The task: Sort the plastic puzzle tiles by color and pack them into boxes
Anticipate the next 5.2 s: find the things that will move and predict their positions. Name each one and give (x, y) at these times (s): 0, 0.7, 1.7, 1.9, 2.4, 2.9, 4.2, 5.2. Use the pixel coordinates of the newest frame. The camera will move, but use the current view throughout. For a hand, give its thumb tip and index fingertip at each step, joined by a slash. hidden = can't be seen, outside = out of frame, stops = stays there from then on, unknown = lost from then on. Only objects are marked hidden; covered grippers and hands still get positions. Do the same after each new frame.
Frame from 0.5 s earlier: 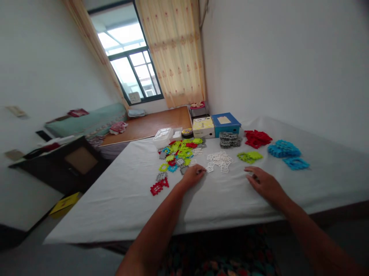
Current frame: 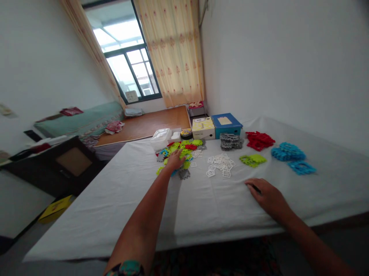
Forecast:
lime green square tile: hidden hidden (230, 154) (230, 154) (238, 147) (256, 158) (245, 157) hidden
left hand: (185, 158)/(183, 150) (192, 168)/(194, 163) (195, 171)/(199, 167) (195, 171)/(199, 168) (194, 172)/(197, 169) (193, 172)/(196, 170) (185, 167)/(188, 164) (182, 168)/(183, 162)
right hand: (250, 188)/(245, 184) (236, 180)/(231, 177) (260, 155)/(255, 152) (245, 156)/(241, 153) (238, 152)/(241, 148) (253, 161)/(252, 150) (245, 161)/(240, 155) (203, 173)/(198, 172)

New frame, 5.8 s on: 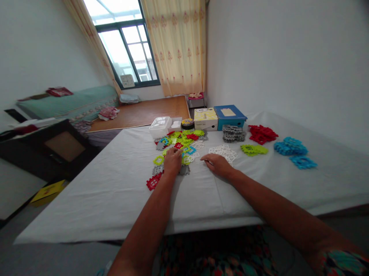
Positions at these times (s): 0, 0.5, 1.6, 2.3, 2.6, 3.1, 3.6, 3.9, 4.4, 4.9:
lime green puzzle tile: (181, 156) (195, 162) hidden hidden hidden hidden hidden hidden hidden hidden
lime green puzzle tile: hidden hidden (186, 161) (184, 154) (198, 165) (221, 146) (257, 148) hidden hidden hidden
left hand: (181, 155)/(184, 151) (198, 163)/(196, 150) (190, 164)/(189, 156) (184, 156)/(185, 149) (196, 163)/(195, 152) (190, 156)/(190, 152) (188, 156)/(189, 153) (179, 152)/(181, 149) (172, 153)/(170, 146) (170, 156)/(168, 153)
right hand: (207, 162)/(200, 161) (200, 169)/(194, 159) (229, 150)/(224, 148) (216, 157)/(211, 152) (204, 171)/(197, 159) (224, 152)/(221, 144) (260, 150)/(259, 143) (257, 146)/(253, 140) (238, 147)/(231, 144) (232, 150)/(225, 149)

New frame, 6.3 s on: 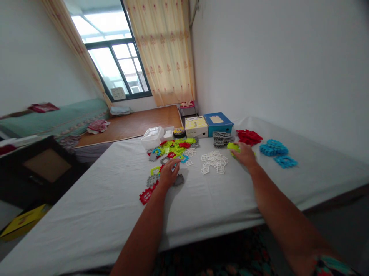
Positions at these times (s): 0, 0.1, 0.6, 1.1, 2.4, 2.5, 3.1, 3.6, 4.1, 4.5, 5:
lime green frame tile: (156, 171) (156, 171) (156, 171) (156, 171) (156, 171) (156, 171) (156, 171) (156, 171) (156, 171) (161, 172) (165, 172)
red window tile: (164, 168) (164, 168) (164, 168) (164, 168) (167, 169) (166, 168) (181, 165) (192, 169) (244, 133) hidden hidden
left hand: (179, 165)/(182, 162) (176, 164)/(179, 160) (162, 167)/(157, 164) (161, 169)/(159, 162) (171, 172)/(170, 165) (169, 170)/(169, 162) (186, 169)/(182, 158) (193, 174)/(192, 161) (187, 169)/(190, 163) (169, 160)/(171, 155) (170, 173)/(168, 167)
right hand: (229, 150)/(232, 145) (235, 151)/(236, 146) (230, 153)/(227, 147) (225, 154)/(219, 151) (220, 158)/(214, 157) (220, 158)/(214, 157) (208, 165)/(203, 160) (199, 173)/(195, 171) (248, 130)/(249, 128) (249, 129)/(249, 125) (206, 168)/(199, 168)

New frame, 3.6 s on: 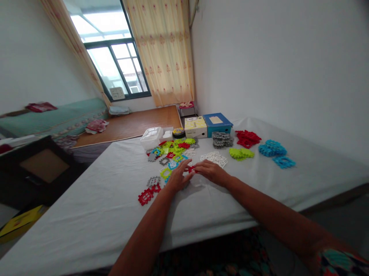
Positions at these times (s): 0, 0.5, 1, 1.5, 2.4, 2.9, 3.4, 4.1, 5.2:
lime green frame tile: (166, 173) (166, 173) (166, 172) (166, 172) (188, 175) (196, 170) (249, 162) stops
red window tile: (191, 169) (243, 133) hidden hidden hidden hidden hidden hidden hidden
left hand: (192, 174)/(192, 161) (186, 169)/(189, 163) (168, 160)/(171, 155) (169, 173)/(167, 167) (186, 170)/(186, 168) (186, 170)/(186, 167) (185, 169)/(186, 168) (168, 163)/(170, 158) (172, 168)/(168, 160)
right hand: (199, 173)/(194, 171) (247, 130)/(248, 129) (248, 129)/(248, 125) (205, 169)/(198, 168) (195, 183)/(190, 171) (201, 176)/(197, 170) (255, 165)/(253, 162) (205, 163)/(201, 163) (214, 165)/(208, 163)

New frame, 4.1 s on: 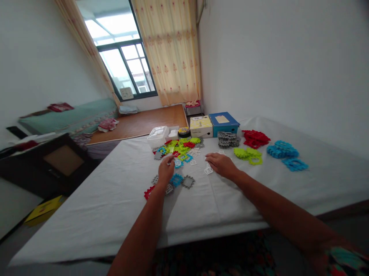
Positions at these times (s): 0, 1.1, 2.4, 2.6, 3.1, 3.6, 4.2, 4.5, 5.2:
left hand: (173, 161)/(175, 157) (177, 166)/(173, 158) (194, 169)/(197, 167) (193, 169)/(196, 167) (187, 166)/(188, 168) (182, 163)/(183, 159) (178, 159)/(179, 161) (190, 162)/(192, 163) (184, 164)/(186, 162)
right hand: (209, 163)/(205, 162) (218, 164)/(212, 162) (211, 167)/(207, 160) (215, 169)/(212, 163) (196, 155)/(193, 151) (201, 155)/(197, 154) (199, 161)/(195, 160) (194, 164)/(193, 161) (194, 170)/(192, 165)

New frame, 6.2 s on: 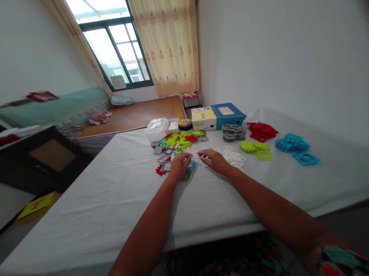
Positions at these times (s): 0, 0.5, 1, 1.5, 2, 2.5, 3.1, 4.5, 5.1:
small white insert: (195, 156) (218, 151) hidden hidden hidden hidden hidden hidden hidden
small white insert: hidden hidden hidden hidden hidden (184, 156) (197, 161) hidden hidden
left hand: (191, 157)/(192, 157) (181, 155)/(183, 152) (188, 159)/(189, 158) (192, 158)/(194, 158) (187, 160)/(186, 155) (185, 158)/(185, 158) (197, 159)/(198, 161) (187, 161)/(186, 162) (190, 163)/(189, 161)
right hand: (200, 158)/(197, 154) (217, 149)/(218, 149) (204, 158)/(202, 158) (208, 154)/(207, 153) (211, 153)/(209, 152) (206, 159)/(204, 160) (201, 162)/(199, 159) (195, 167)/(193, 163) (196, 168)/(196, 163)

